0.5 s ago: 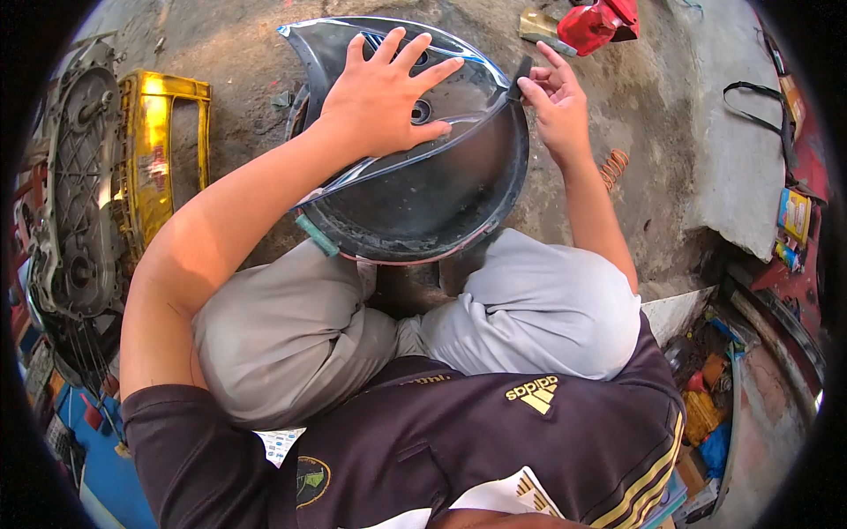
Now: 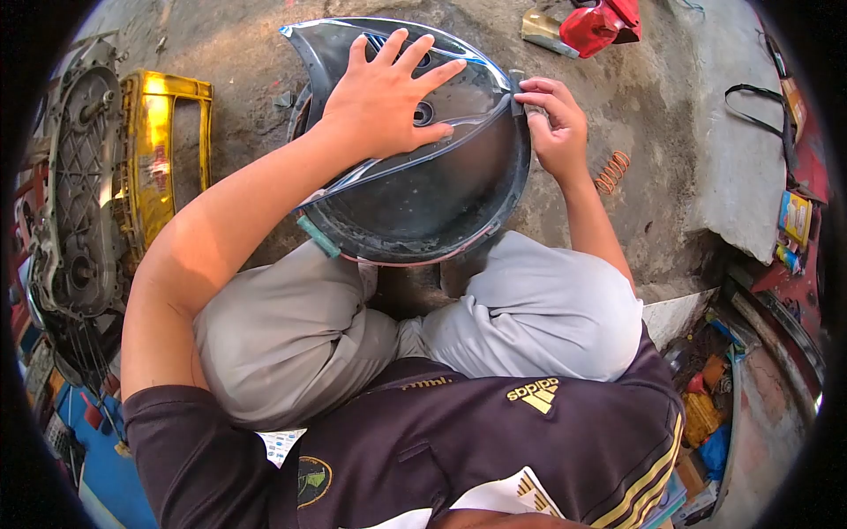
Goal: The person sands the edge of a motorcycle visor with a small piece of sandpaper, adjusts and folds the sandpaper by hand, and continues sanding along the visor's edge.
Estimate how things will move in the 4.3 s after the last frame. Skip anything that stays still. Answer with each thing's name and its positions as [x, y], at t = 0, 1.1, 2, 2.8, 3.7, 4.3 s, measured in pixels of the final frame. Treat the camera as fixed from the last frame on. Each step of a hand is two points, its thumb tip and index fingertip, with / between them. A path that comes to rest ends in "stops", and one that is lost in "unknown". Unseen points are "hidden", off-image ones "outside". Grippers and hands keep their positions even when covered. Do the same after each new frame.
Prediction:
right hand: [522, 106]/[518, 94] [510, 81]/[519, 88] [511, 80]/[516, 87] [511, 84]/[514, 91] stops

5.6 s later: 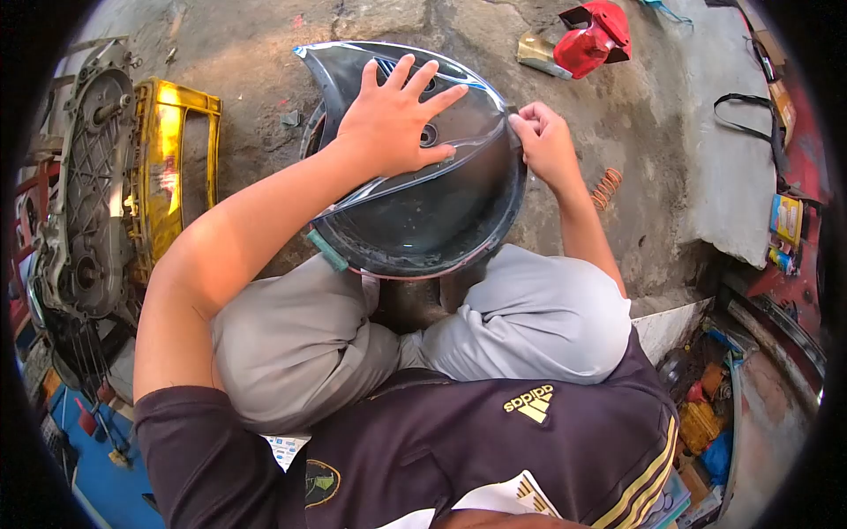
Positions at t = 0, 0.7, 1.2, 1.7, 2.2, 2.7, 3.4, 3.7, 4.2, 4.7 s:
small dark piece of sandpaper: [511, 112] [511, 108] [501, 97] [505, 98] [510, 107] [501, 100] [507, 109] [509, 111] [504, 100] [495, 92]
right hand: [509, 111]/[513, 117] [510, 111]/[512, 113] [509, 103]/[509, 104] [511, 103]/[509, 101] [511, 110]/[509, 107] [508, 108]/[506, 105] [511, 114]/[509, 111] [512, 115]/[510, 114] [509, 107]/[509, 105] [501, 100]/[503, 99]

